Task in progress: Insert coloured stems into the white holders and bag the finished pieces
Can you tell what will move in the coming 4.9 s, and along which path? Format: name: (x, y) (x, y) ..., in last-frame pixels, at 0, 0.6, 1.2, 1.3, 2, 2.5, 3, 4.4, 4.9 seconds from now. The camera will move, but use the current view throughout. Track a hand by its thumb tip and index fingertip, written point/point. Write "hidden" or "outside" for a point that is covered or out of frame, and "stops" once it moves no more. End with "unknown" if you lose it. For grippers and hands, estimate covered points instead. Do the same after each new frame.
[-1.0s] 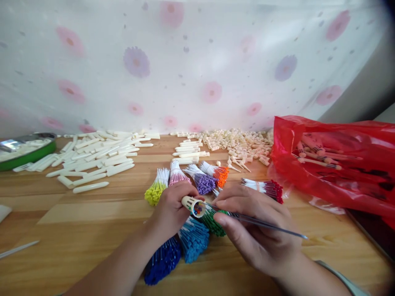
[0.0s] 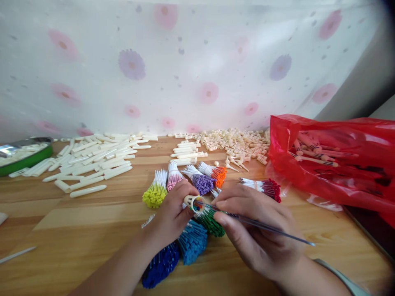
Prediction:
white slotted pen holder: (193, 203) (184, 196) (184, 195) (184, 194) (190, 197) (189, 196) (190, 196) (172, 190) (172, 197)
metal tweezers: (259, 224) (281, 233) (295, 238) stops
bundle of red stems: (263, 188) (263, 188) (261, 188) (260, 188) (257, 185) (255, 172) (249, 176) (247, 181) (247, 181)
single red stem: hidden hidden hidden hidden hidden hidden hidden (188, 211) (201, 203)
left hand: (202, 204)/(198, 205) (194, 192)/(191, 200) (193, 193)/(191, 198) (192, 192)/(190, 197) (192, 195)/(193, 199) (192, 195)/(191, 199) (191, 196)/(191, 201) (194, 199)/(194, 209) (193, 194)/(195, 198)
right hand: (221, 218)/(216, 217) (293, 214)/(282, 206) (273, 182)/(270, 183) (269, 183)/(270, 184) (263, 182)/(264, 176) (265, 172)/(263, 171) (266, 169)/(263, 169) (203, 186)/(196, 184) (220, 185)/(218, 187)

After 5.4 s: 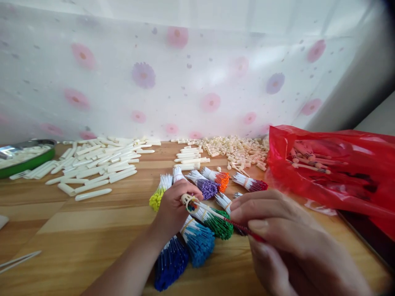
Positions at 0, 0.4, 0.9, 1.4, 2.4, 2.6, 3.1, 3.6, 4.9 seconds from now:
white slotted pen holder: (188, 201) (192, 204) (194, 200) (197, 198) (193, 189) (192, 185) (178, 177) hidden (193, 200)
single red stem: (227, 220) (219, 221) (209, 203) hidden hidden hidden hidden hidden hidden
left hand: (201, 196)/(201, 201) (202, 196)/(202, 196) (198, 195)/(199, 184) (196, 194)/(196, 189) (180, 185)/(184, 186) (179, 187)/(183, 186) (189, 180)/(186, 188) unknown
right hand: (243, 235)/(246, 238) (227, 235)/(225, 230) (220, 208)/(211, 208) (213, 200)/(209, 202) (209, 192)/(205, 191) (207, 198)/(200, 188) (237, 164)/(238, 161) (238, 162)/(238, 161) (213, 211)/(197, 201)

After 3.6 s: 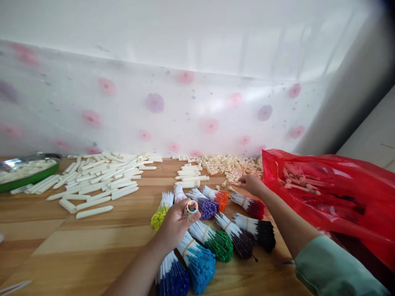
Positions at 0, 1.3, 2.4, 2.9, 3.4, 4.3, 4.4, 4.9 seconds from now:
white slotted pen holder: hidden (196, 218) (209, 212) (207, 211) (212, 215) (207, 217) (208, 218) (205, 215)
small cream end cap: hidden (205, 216) (216, 204) (215, 203) (218, 206) (212, 200) (213, 201) (209, 196)
right hand: (236, 181)/(237, 180) (217, 227)/(205, 217) (220, 202)/(221, 206) (219, 199)/(223, 206) (219, 201)/(222, 208) (214, 208)/(213, 197) (212, 211)/(213, 199) (219, 200)/(213, 191)

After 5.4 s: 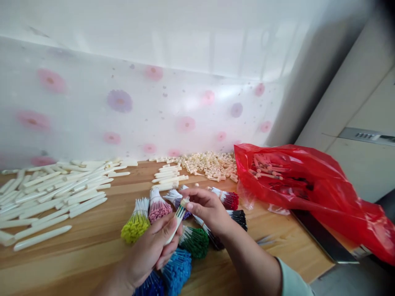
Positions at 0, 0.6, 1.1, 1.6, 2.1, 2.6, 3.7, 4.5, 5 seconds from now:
white slotted pen holder: (177, 220) (181, 210) (182, 210) (178, 218) (177, 220) (180, 223) (270, 172) (268, 175) (268, 175)
bundle of red stems: (225, 198) (225, 198) (225, 198) (225, 198) (225, 198) (225, 198) (225, 198) (219, 190) (217, 210)
right hand: (186, 207)/(182, 194) (175, 219)/(179, 198) (182, 209)/(184, 195) (187, 209)/(184, 191) (189, 204)/(184, 197) (193, 209)/(186, 199) (280, 166)/(281, 170) (221, 195)/(223, 190) (215, 187)/(215, 183)

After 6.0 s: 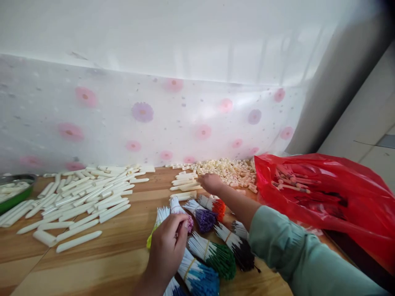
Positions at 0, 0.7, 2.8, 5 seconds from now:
white slotted pen holder: hidden (140, 215) (153, 216) (199, 260)
left hand: (184, 222)/(188, 219) (149, 217)/(146, 220) (161, 222)/(158, 217) (212, 253)/(214, 259)
right hand: (199, 186)/(199, 182) (166, 225)/(168, 224) (170, 235)/(174, 226) (240, 281)/(239, 261)

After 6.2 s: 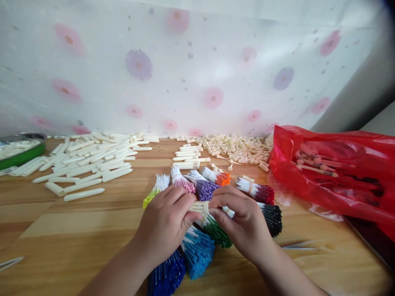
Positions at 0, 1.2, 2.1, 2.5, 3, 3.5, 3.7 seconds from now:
metal tweezers: (297, 247) (297, 247) (376, 278) hidden hidden outside outside
white slotted pen holder: (199, 210) (197, 203) (198, 244) (195, 233) (195, 232) (196, 242) (196, 243)
single yellow stem: (207, 209) (201, 203) (199, 244) (195, 235) (194, 233) (196, 244) (196, 246)
left hand: (201, 213)/(194, 207) (197, 210)/(200, 205) (197, 254)/(214, 239) (195, 240)/(205, 227) (197, 238)/(205, 224) (201, 245)/(212, 238) (203, 247)/(215, 243)
right hand: (212, 208)/(210, 217) (239, 203)/(234, 203) (358, 293)/(345, 276) unknown

